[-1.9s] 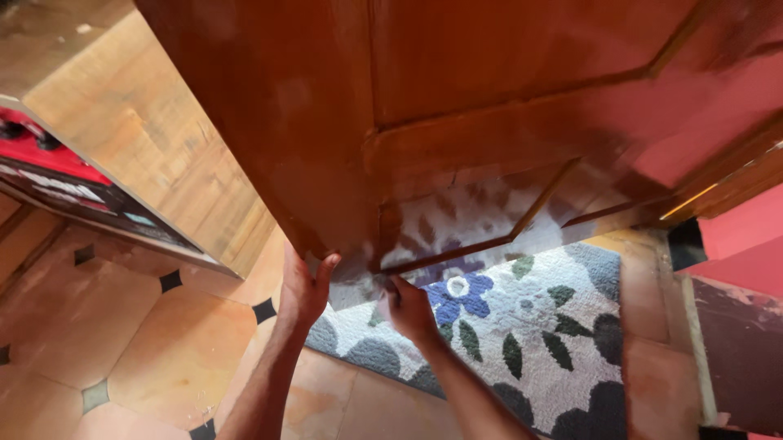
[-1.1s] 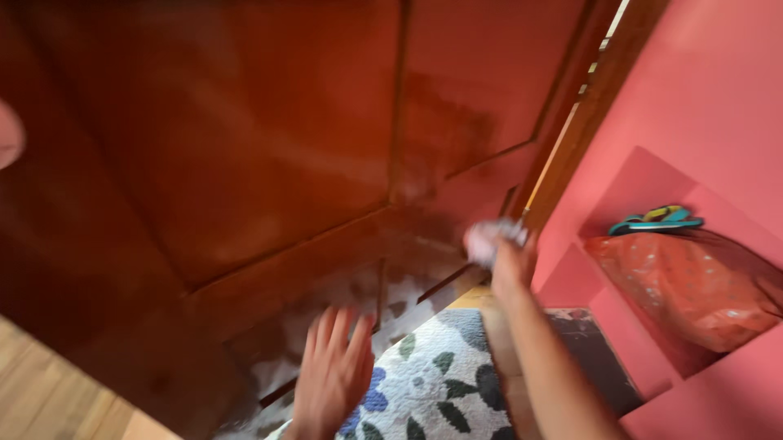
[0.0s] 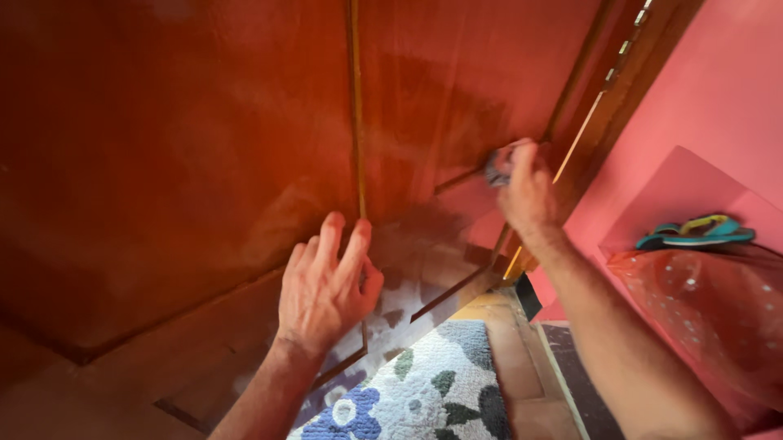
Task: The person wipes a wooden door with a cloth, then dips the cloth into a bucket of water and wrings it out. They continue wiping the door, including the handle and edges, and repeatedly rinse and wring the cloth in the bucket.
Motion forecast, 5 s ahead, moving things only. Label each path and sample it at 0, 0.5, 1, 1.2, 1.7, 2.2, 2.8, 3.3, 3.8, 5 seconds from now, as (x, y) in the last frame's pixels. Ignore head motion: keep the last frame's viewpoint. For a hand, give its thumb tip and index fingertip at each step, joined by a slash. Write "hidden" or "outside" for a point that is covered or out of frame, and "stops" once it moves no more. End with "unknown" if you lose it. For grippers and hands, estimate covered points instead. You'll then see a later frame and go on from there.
orange checked cloth with grey border: (503, 165) (449, 207) (502, 271) (500, 289) (475, 273) (424, 321) (436, 355) (435, 421) hidden hidden
left hand: (362, 261)/(363, 220) (358, 270)/(360, 229) (335, 285)/(338, 257) (378, 349)/(408, 322) (381, 418)/(397, 389) (365, 432)/(384, 398) outside outside/(387, 394) unknown
right hand: (510, 177)/(511, 153) (454, 214)/(473, 190) (514, 269)/(508, 255) (504, 283)/(508, 274) (478, 277)/(485, 262) (433, 313)/(426, 323) (446, 357)/(454, 336) (482, 413)/(455, 331) unknown

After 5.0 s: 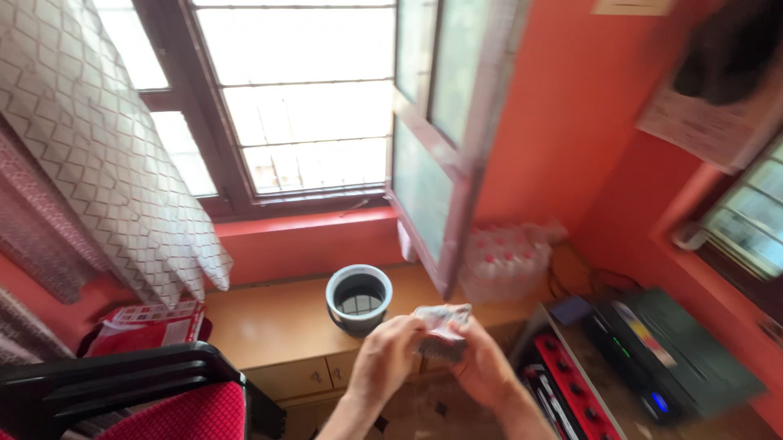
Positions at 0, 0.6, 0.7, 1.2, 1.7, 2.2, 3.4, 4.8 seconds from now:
orange checked cloth with grey border: (442, 330) (376, 269) (375, 262) (375, 253) stops
left hand: (418, 334)/(419, 330) (353, 247)/(354, 249) (355, 240)/(355, 242) (364, 241)/(363, 243) (368, 246)/(369, 248) (365, 244)/(366, 241) (370, 248)/(366, 252) (365, 241)/(369, 250)
right hand: (456, 323)/(440, 310) (397, 261)/(389, 267) (393, 260)/(390, 265) (379, 266)/(383, 259) (374, 252)/(378, 253) stops

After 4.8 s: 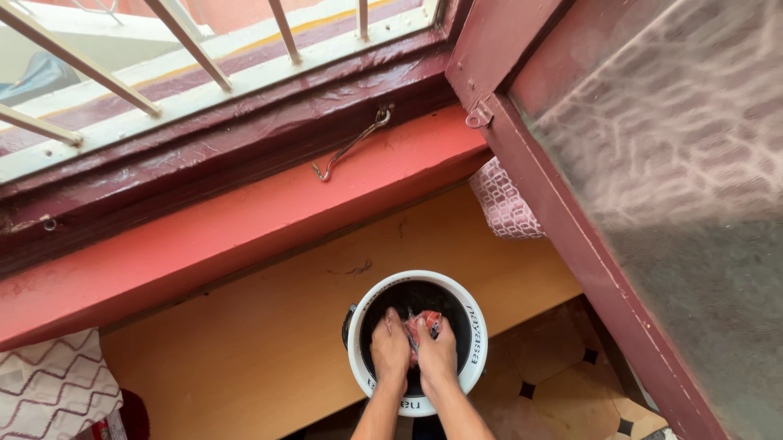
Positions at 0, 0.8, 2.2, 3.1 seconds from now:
orange checked cloth with grey border: (421, 328) (420, 311) (416, 326) (419, 351)
left hand: (393, 310)/(405, 323) (405, 319)/(397, 313) (396, 325)/(392, 328) (406, 335)/(407, 326)
right hand: (420, 319)/(419, 315) (423, 325)/(428, 323) (431, 332)/(434, 334) (424, 366)/(424, 359)

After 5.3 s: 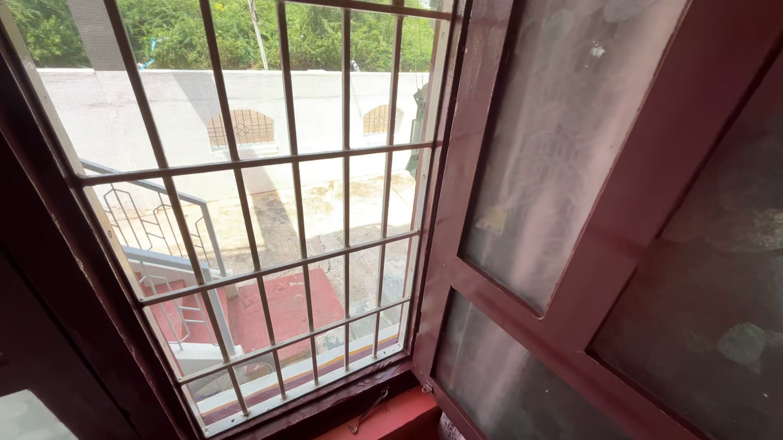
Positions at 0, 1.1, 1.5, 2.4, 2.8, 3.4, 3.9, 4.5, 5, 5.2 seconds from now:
left hand: (435, 416)/(434, 432) outside outside (419, 430)/outside (409, 431)/outside outside outside outside outside outside
right hand: (420, 413)/(415, 425) outside outside outside outside (437, 434)/outside (449, 438)/outside outside outside outside

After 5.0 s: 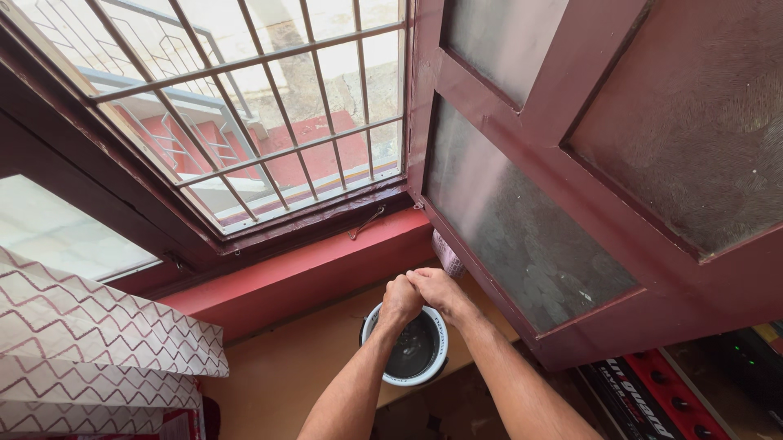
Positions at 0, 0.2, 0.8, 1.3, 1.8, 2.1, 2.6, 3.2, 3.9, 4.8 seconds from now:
orange checked cloth with grey border: hidden hidden (409, 292) (414, 289) (446, 298) (452, 297) (427, 274) (430, 264) (426, 229) (449, 234)
left hand: (422, 283)/(419, 290) (420, 270)/(420, 278) (414, 291)/(410, 298) (410, 286)/(411, 270) (428, 295)/(420, 286) (443, 286)/(441, 286) (415, 236)/(424, 244) (415, 233)/(401, 198) (414, 183)/(392, 141) (431, 224)/(418, 166)
right hand: (410, 273)/(405, 284) (411, 267)/(410, 269) (413, 293)/(411, 286) (424, 276)/(423, 277) (462, 280)/(465, 285) (467, 275)/(468, 278) (456, 254)/(445, 264) (436, 269)/(465, 232) (472, 213)/(482, 201) (478, 193)/(497, 152)

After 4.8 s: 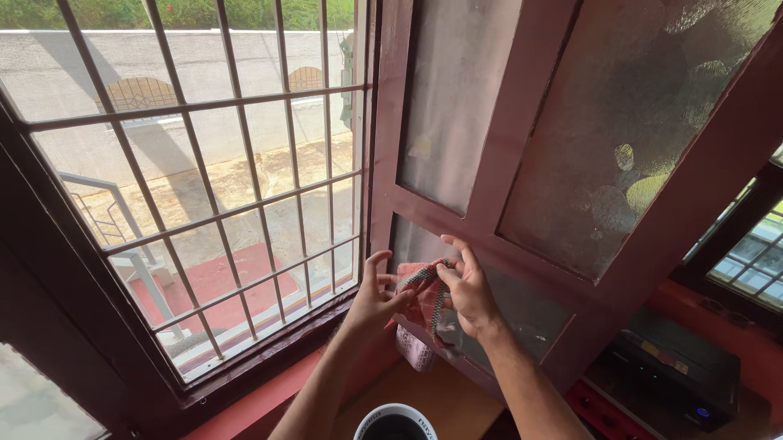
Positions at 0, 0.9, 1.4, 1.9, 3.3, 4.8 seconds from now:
orange checked cloth with grey border: (425, 297) (428, 295) (422, 307) (412, 299) (417, 245) (571, 373)
left hand: (412, 293)/(392, 256) (383, 300)/(397, 318) (400, 272)/(392, 271) (399, 263)/(402, 261) (401, 232)/(395, 213) (568, 354)/(571, 326)
right hand: (439, 267)/(442, 241) (441, 266)/(444, 234) (448, 267)/(448, 249) (450, 261)/(446, 252) (443, 235)/(444, 221) (630, 394)/(633, 369)

